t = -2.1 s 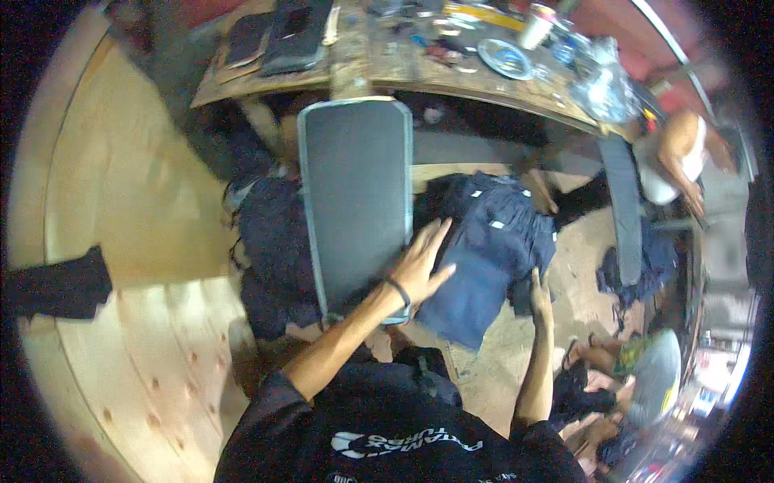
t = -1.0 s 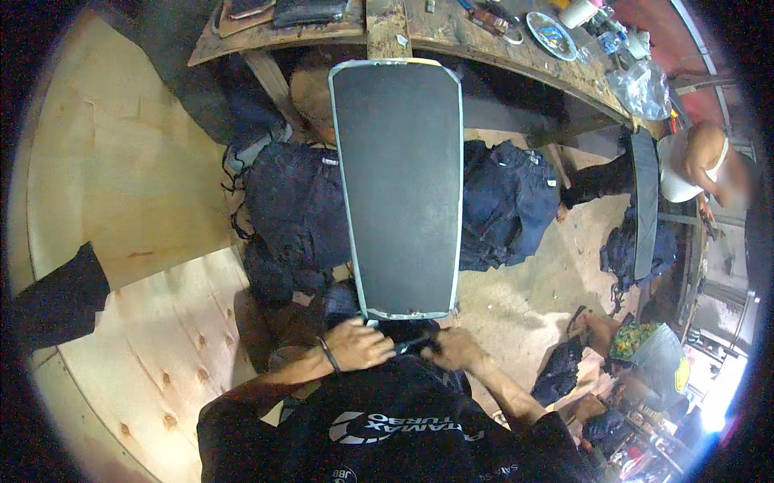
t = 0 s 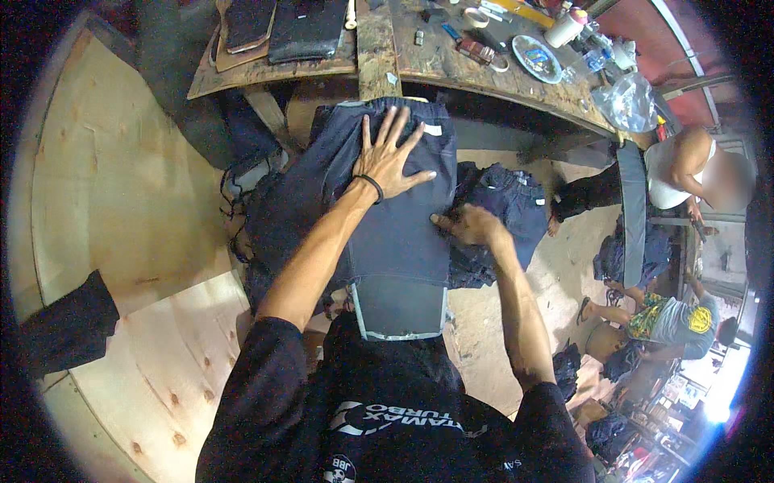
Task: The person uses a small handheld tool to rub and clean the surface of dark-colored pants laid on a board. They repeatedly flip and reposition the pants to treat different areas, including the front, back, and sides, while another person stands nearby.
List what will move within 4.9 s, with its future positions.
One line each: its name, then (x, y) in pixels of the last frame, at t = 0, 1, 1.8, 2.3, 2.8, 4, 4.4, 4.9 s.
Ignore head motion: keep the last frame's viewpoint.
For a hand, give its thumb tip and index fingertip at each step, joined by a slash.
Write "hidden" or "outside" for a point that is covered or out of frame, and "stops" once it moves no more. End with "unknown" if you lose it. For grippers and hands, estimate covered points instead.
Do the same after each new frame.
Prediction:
small blue scrubbing block: (452, 225) (379, 232) (405, 208) (401, 269) (433, 137) (462, 88) (408, 162) (418, 264)
dark denim Dior shorts: (375, 199) (380, 193) (386, 195) (388, 196) (381, 194) (409, 178) stops
left hand: (431, 175)/(422, 126) (413, 158)/(404, 94) (415, 150)/(411, 90) (414, 152)/(408, 94) (374, 170)/(337, 150) (411, 136)/(359, 82) (414, 133)/(363, 75) (415, 131)/(366, 79)
right hand: (437, 209)/(460, 215) (384, 249)/(380, 216) (399, 263)/(395, 231) (394, 258)/(386, 226) (414, 163)/(437, 137) (452, 114)/(462, 97) (401, 192)/(411, 165) (402, 265)/(412, 231)

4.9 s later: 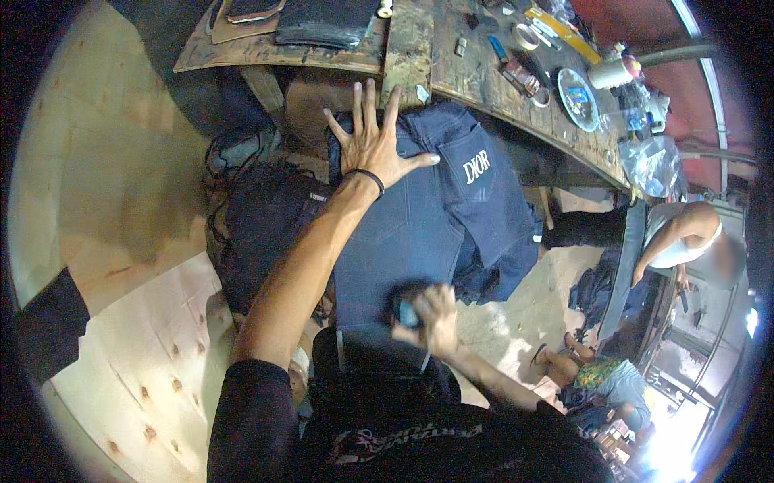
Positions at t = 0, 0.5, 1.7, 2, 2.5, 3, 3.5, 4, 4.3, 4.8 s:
small blue scrubbing block: (409, 310) (402, 239) (378, 188) (379, 189) (406, 223) (433, 257) (458, 290) (372, 272) (369, 296) (375, 350)
dark denim Dior shorts: (421, 220) (407, 214) (395, 218) (404, 219) (393, 214) (373, 325) (381, 261) (389, 240) (385, 247) (383, 241)
left hand: (435, 161)/(391, 87) (452, 153)/(416, 121) (453, 153)/(453, 80) (450, 151)/(453, 82) (351, 204)/(317, 186) (290, 348)/(281, 336) (419, 255)/(429, 181) (445, 217)/(463, 152) (447, 210)/(441, 154) (427, 178)/(405, 132)
right hand: (392, 307)/(409, 274) (379, 281)/(398, 250) (356, 236)/(368, 197) (363, 227)/(377, 190) (435, 219)/(464, 196) (380, 385)/(388, 336) (427, 294)/(461, 265) (369, 283)/(383, 246) (364, 321)/(372, 289) (367, 367)/(377, 340)

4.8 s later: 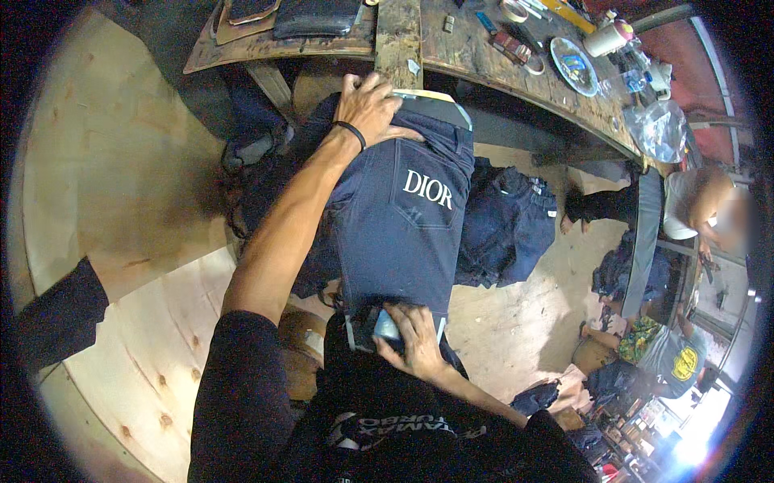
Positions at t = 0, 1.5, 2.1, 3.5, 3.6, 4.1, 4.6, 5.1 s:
small blue scrubbing block: (387, 324) (433, 197) (407, 246) (439, 133) (443, 135) (459, 136) (456, 134) (383, 251)
dark denim Dior shorts: (389, 211) (394, 224) (413, 257) (398, 205) (396, 207) (397, 191) (395, 191) (406, 187)
left hand: (427, 147)/(403, 106) (353, 221)/(329, 196) (374, 240)/(343, 217) (300, 361)/(326, 353) (305, 296)/(326, 293) (418, 161)/(369, 118) (407, 156)/(384, 156) (417, 141)/(389, 67)
right hand: (379, 343)/(389, 313) (413, 219)/(440, 192) (371, 239)/(409, 207) (418, 136)/(453, 116) (426, 140)/(458, 121) (441, 142)/(473, 128) (440, 136)/(469, 123) (376, 260)/(381, 223)

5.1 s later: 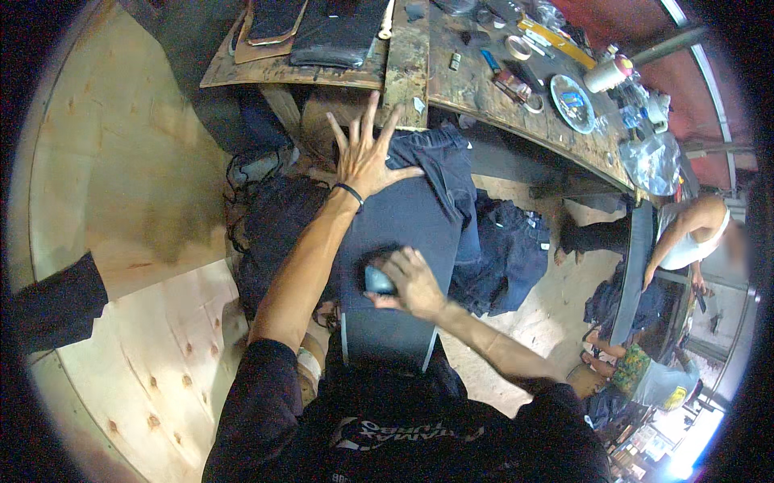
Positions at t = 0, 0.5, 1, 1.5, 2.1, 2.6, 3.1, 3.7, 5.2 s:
small blue scrubbing block: (380, 278) (390, 211) (405, 265) (383, 302) (472, 218) (472, 422) (474, 327) hidden (452, 266)
dark denim Dior shorts: (405, 217) (409, 223) (407, 222) (408, 224) (404, 211) (432, 385) (506, 255) stops
dark denim Dior shorts: (281, 223) (281, 223) (281, 223) (281, 223) (281, 223) (281, 223) (281, 223) (286, 217) (380, 239)
left hand: (418, 176)/(396, 104) (418, 166)/(385, 93) (413, 164)/(379, 94) (417, 165)/(384, 97) (357, 195)/(333, 175) (407, 420)/(414, 389) (369, 301)/(355, 276) (332, 250)/(335, 236) (422, 240)/(403, 219)
right hand: (373, 285)/(380, 251) (376, 291)/(382, 255) (391, 303)/(401, 269) (372, 293)/(381, 256) (464, 194)/(465, 191) (479, 394)/(471, 391) (481, 305)/(506, 305) (412, 369)/(428, 354) (425, 256)/(451, 250)

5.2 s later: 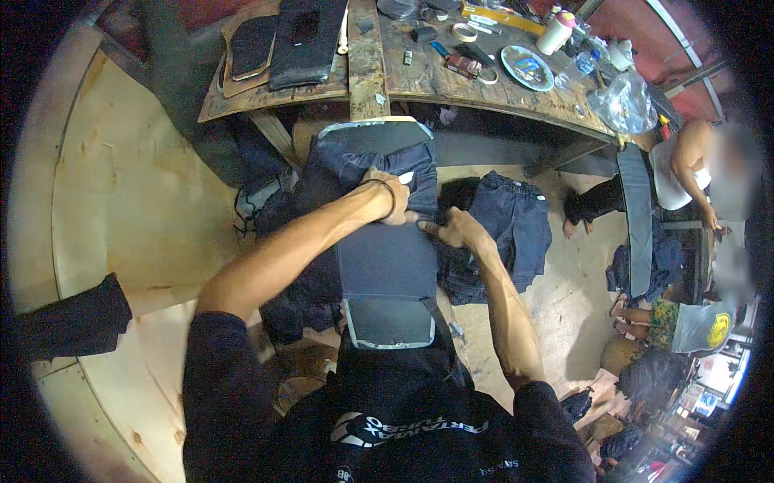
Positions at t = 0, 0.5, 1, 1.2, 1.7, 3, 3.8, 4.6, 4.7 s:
small blue scrubbing block: (445, 234) (391, 314) (363, 275) (376, 216) (398, 206) (402, 230) (418, 230) (392, 268) (389, 224)
dark denim Dior shorts: (375, 223) (374, 219) (372, 199) (374, 201) (373, 204) (399, 258) (391, 190) (379, 191) (379, 189)
left hand: (410, 213)/(390, 200) (403, 176)/(397, 137) (407, 167)/(391, 117) (408, 164)/(389, 118) (405, 162)/(386, 117) (376, 267)/(336, 230) (405, 141)/(360, 96) (411, 137)/(390, 92) (411, 135)/(387, 91)
right hand: (415, 227)/(443, 222) (387, 322)/(395, 293) (368, 270)/(356, 244) (380, 272)/(368, 244) (391, 268)/(387, 234) (378, 244)/(399, 216) (403, 231)/(415, 206) (380, 283)/(381, 252) (381, 277)/(383, 247)

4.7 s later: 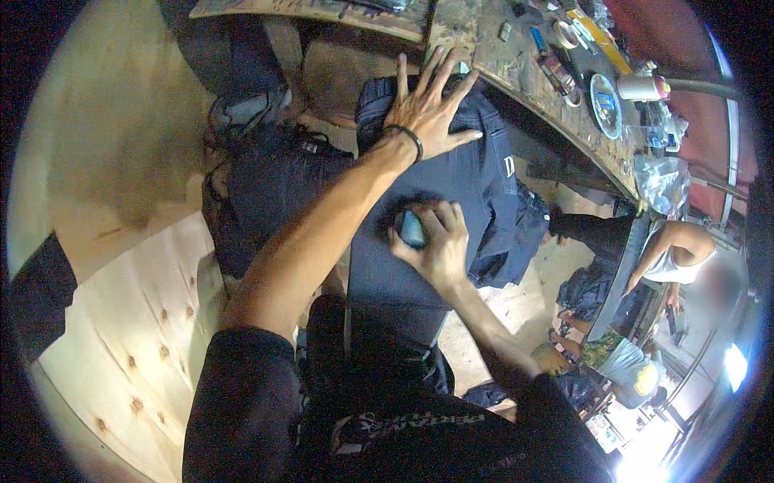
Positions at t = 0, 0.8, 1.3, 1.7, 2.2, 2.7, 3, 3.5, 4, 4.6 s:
small blue scrubbing block: (414, 228) (418, 190) (476, 207) (394, 373) (421, 309) (379, 228) (379, 246) (409, 242) (403, 305) (411, 278)
dark denim Dior shorts: (426, 196) (427, 196) (416, 197) (371, 325) (401, 237) (406, 219) (404, 219) (402, 216) (406, 215) (404, 224)
left hand: (478, 134)/(477, 70) (469, 146)/(475, 71) (379, 156)/(340, 129) (288, 317)/(285, 306) (447, 220)/(464, 160) (475, 188)/(470, 137) (480, 181)/(461, 136) (477, 176)/(454, 131) (475, 174)/(449, 131) (479, 168)/(464, 121)
right hand: (388, 287)/(401, 257) (396, 216)/(411, 184) (479, 195)/(487, 184) (383, 366)/(396, 323) (400, 322)/(424, 298) (372, 245)/(392, 212) (377, 265)/(391, 232) (383, 295)/(391, 261) (394, 324)/(399, 291) (396, 290)/(419, 256)

